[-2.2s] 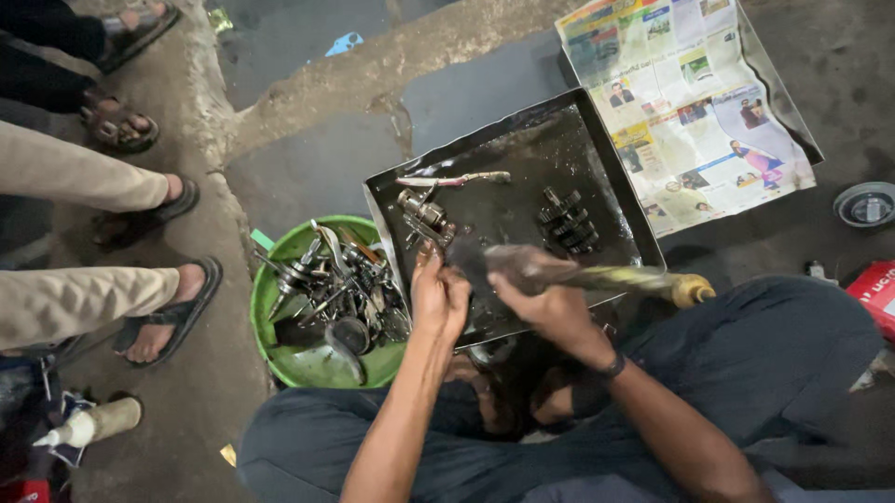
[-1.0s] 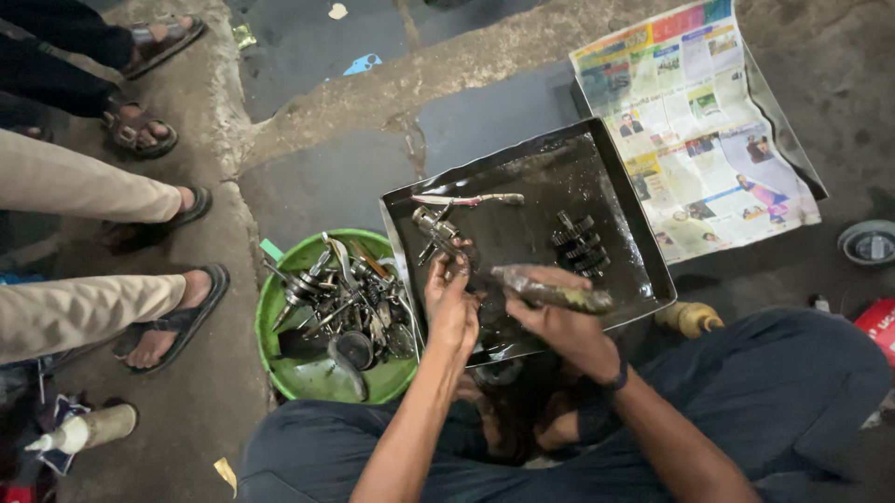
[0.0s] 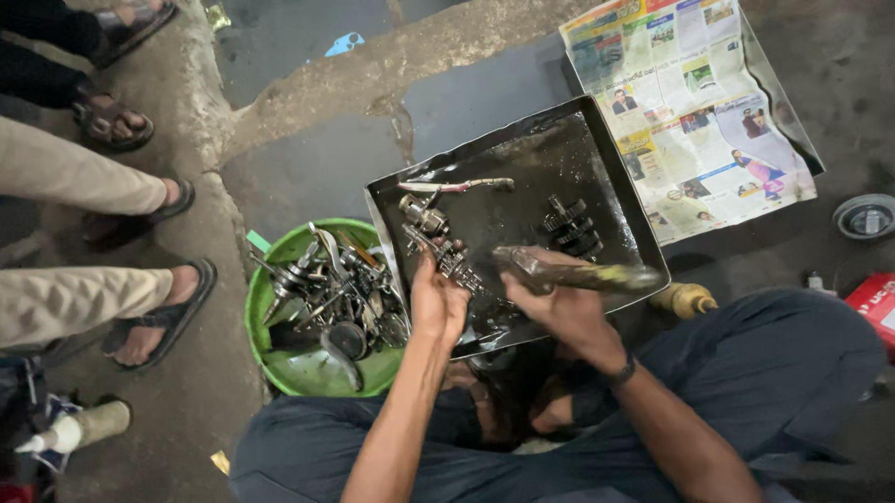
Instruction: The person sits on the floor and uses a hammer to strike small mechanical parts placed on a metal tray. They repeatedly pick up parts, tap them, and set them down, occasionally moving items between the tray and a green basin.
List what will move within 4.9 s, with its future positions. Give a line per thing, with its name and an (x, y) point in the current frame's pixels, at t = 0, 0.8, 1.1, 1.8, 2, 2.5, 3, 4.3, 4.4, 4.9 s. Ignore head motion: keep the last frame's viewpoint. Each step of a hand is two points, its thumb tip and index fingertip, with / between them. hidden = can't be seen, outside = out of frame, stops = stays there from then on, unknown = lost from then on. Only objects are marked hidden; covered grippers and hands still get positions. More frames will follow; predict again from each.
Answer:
wooden-handled cleaning brush: (562, 274) (569, 264) (624, 240) (741, 224) (746, 228) (741, 227) (539, 225) (617, 252) (616, 246) (577, 263)
thick dark gear cluster: (571, 228) (571, 228) (577, 230) (590, 234) (595, 233) (560, 237) (465, 273) (523, 263) (515, 262) (506, 265)
left hand: (428, 248)/(448, 239) (439, 250)/(458, 233) (466, 250)/(457, 237) (601, 285)/(568, 198) (603, 273)/(567, 193) (573, 271)/(536, 223) (427, 278)/(463, 256) (533, 291)/(501, 244) (529, 290)/(496, 248) (525, 291)/(498, 246)
right hand: (501, 283)/(502, 257) (508, 283)/(507, 257) (561, 247)/(570, 224) (658, 209)/(683, 188) (659, 210)/(690, 189) (650, 213)/(672, 194) (523, 245)/(538, 243) (562, 261)/(561, 239) (561, 251)/(567, 229) (527, 263)/(543, 238)

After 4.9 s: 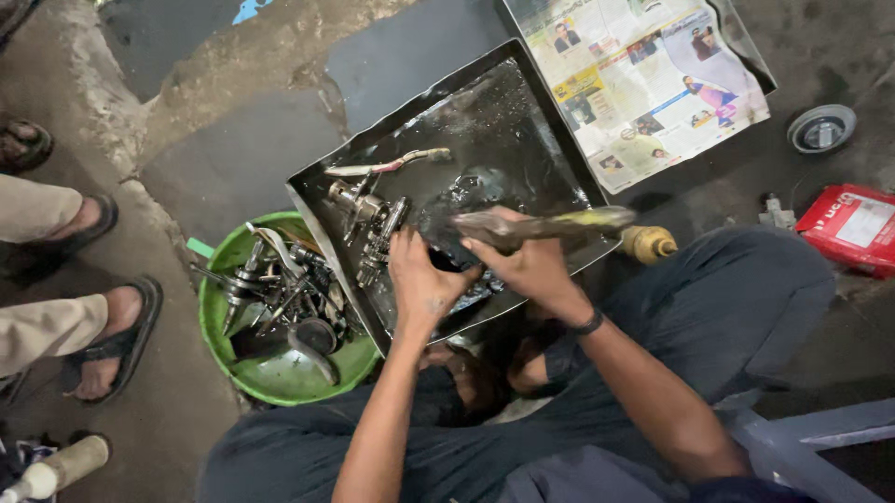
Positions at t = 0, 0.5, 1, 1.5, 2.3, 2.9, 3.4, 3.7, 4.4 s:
wooden-handled cleaning brush: (524, 228) (536, 226) (510, 205) (534, 206) (530, 234) (553, 211) (549, 172) (529, 174) (529, 181)
thick dark gear cluster: (447, 243) (456, 247) (445, 248) (448, 248) (446, 245) (453, 238) (455, 220) (454, 218) (445, 233)
left hand: (477, 263)/(442, 221) (473, 268)/(428, 226) (475, 268)/(426, 231) (476, 269)/(426, 228) (476, 259)/(432, 219) (481, 255)/(432, 208) (483, 243)/(439, 185) (479, 245)/(435, 192) (484, 253)/(430, 200)
right hand: (472, 236)/(487, 206) (485, 232)/(480, 214) (472, 237)/(478, 201) (484, 236)/(486, 206) (477, 251)/(479, 222) (510, 237)/(521, 209) (485, 189)/(497, 154) (479, 199)/(494, 159) (471, 199)/(476, 162)

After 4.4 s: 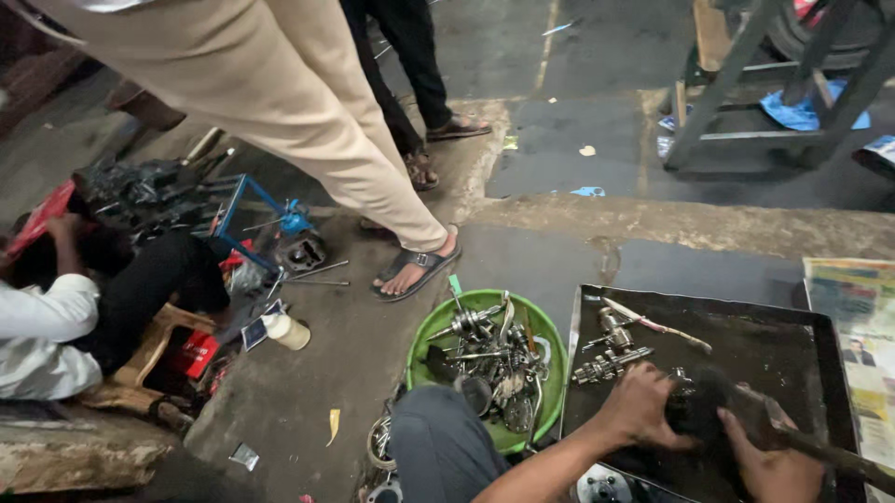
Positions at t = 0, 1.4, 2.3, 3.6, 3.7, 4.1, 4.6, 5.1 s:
wooden-handled cleaning brush: (786, 436) (758, 409) (767, 448) (785, 460) (800, 468) (807, 462) (776, 476) (786, 466)
thick dark gear cluster: (688, 409) (678, 419) (678, 420) (671, 425) (677, 423) (679, 421) (681, 430) (692, 429)
left hand: (717, 450)/(690, 379) (691, 458)/(678, 389) (686, 459)/(674, 393) (667, 454)/(675, 394) (674, 458)/(681, 396) (683, 460)/(679, 392) (690, 465)/(686, 403) (695, 460)/(699, 400)
right hand: (715, 408)/(738, 386) (718, 412)/(740, 423) (710, 423)/(733, 420) (751, 458)/(747, 433) (763, 463)/(754, 435) (774, 470)/(762, 429) (754, 484)/(742, 436) (764, 479)/(757, 437)

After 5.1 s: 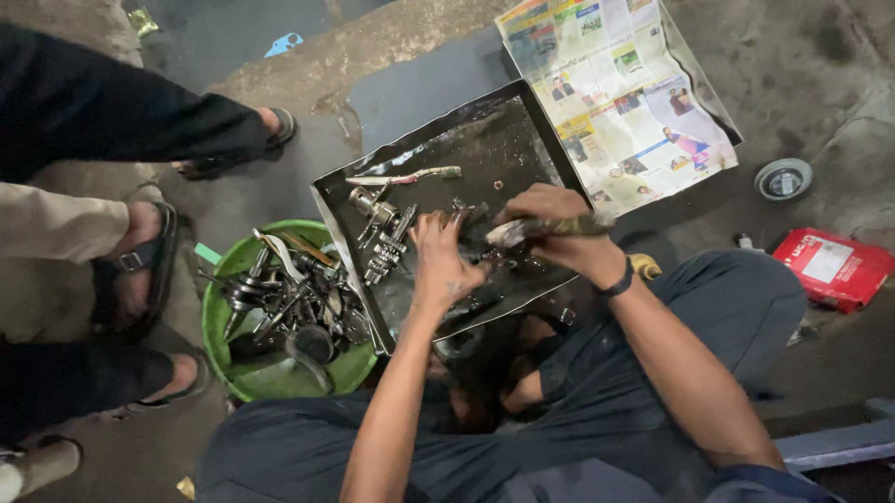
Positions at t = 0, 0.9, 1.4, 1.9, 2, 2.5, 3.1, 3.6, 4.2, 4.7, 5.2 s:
wooden-handled cleaning brush: (538, 228) (541, 231) (527, 244) (569, 242) (559, 220) (573, 216) (580, 218) (571, 229) (556, 233) (555, 246) (554, 232)
thick dark gear cluster: (474, 240) (469, 246) (467, 244) (469, 244) (474, 245) (475, 240) (470, 228) (434, 208) (431, 215) (433, 218) (437, 223)
left hand: (488, 263)/(467, 213) (485, 274)/(464, 216) (486, 267)/(454, 220) (484, 270)/(462, 217) (486, 267)/(460, 216) (490, 263)/(452, 216) (485, 250)/(456, 215) (436, 231)/(425, 207) (435, 227)/(423, 210) (428, 230)/(425, 210) (442, 226)/(432, 203)
right hand: (531, 248)/(511, 220) (528, 257)/(506, 223) (505, 252)/(501, 217) (530, 261)/(522, 226) (522, 237)/(507, 211) (527, 237)/(532, 211) (527, 234)/(530, 209) (500, 240)/(511, 211) (493, 238)/(500, 211) (501, 234)/(506, 220) (492, 246)/(503, 221)

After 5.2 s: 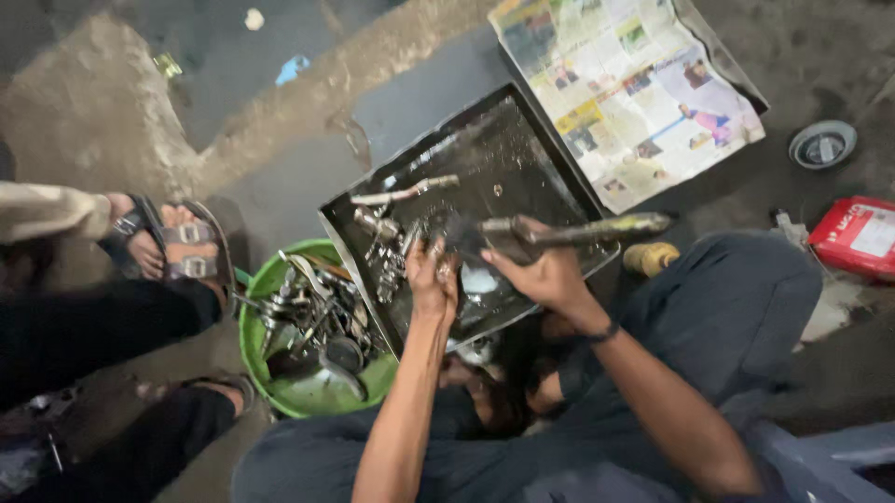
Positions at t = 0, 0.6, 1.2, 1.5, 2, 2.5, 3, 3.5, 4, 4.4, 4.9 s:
wooden-handled cleaning brush: (552, 236) (565, 218) (537, 229) (536, 229) (529, 178) (544, 196) (518, 170) (551, 214) (551, 233) (551, 201) (517, 177)
thick dark gear cluster: (439, 235) (454, 249) (451, 254) (450, 257) (464, 249) (460, 257) (465, 253) (457, 254) (450, 258) (464, 262) (454, 270)
left hand: (444, 238)/(433, 215) (467, 285)/(452, 246) (463, 293)/(444, 249) (463, 292)/(447, 248) (448, 277)/(461, 268) (455, 272)/(459, 256) (448, 277)/(468, 264) (458, 279)/(448, 247) (458, 282)/(451, 256) (455, 288)/(475, 270) (452, 293)/(476, 278)
right hand: (490, 256)/(500, 229) (517, 234)/(515, 222) (511, 243)/(496, 223) (522, 241)/(502, 224) (485, 228)/(491, 196) (501, 248)/(509, 235) (475, 218)/(480, 200) (516, 257)/(522, 234) (531, 262)/(507, 235) (531, 232)/(514, 211) (512, 229)/(494, 201)

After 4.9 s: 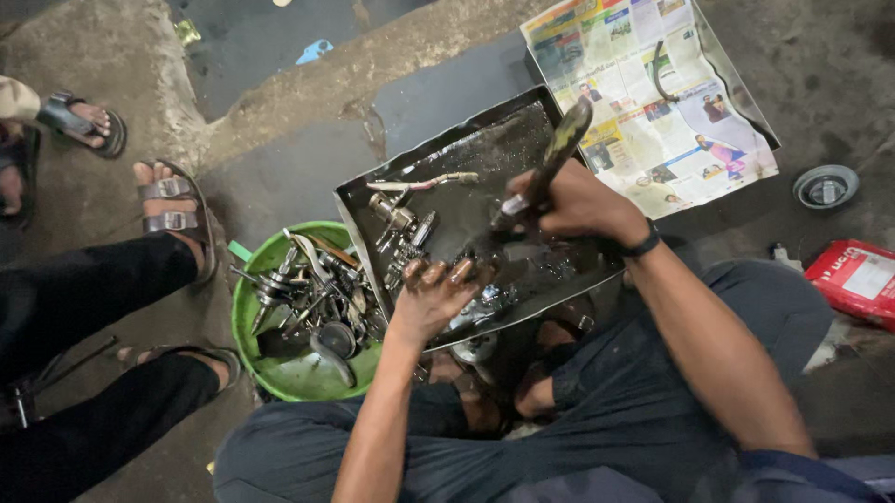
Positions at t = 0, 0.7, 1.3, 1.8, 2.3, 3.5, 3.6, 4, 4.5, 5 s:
wooden-handled cleaning brush: (538, 182) (532, 180) (555, 204) (547, 231) (545, 224) (531, 248) (524, 269) (512, 258) (527, 253) (545, 256)
thick dark gear cluster: (463, 267) (463, 265) (467, 252) (459, 252) (465, 250) (468, 241) (469, 230) (465, 234) (478, 239) (482, 243)
left hand: (458, 289)/(484, 276) (460, 285)/(482, 270) (463, 281)/(472, 247) (464, 280)/(457, 243) (473, 281)/(456, 218) (491, 265)/(446, 185) (487, 257)/(451, 181) (479, 266)/(453, 202) (497, 267)/(462, 191) (499, 269)/(474, 183)
right hand: (527, 231)/(512, 202) (522, 230)/(507, 202) (528, 254)/(527, 215) (542, 255)/(518, 225) (519, 260)/(506, 226) (516, 264)/(505, 221) (518, 273)/(506, 236) (492, 252)/(497, 220) (512, 240)/(505, 215) (512, 243)/(517, 223)

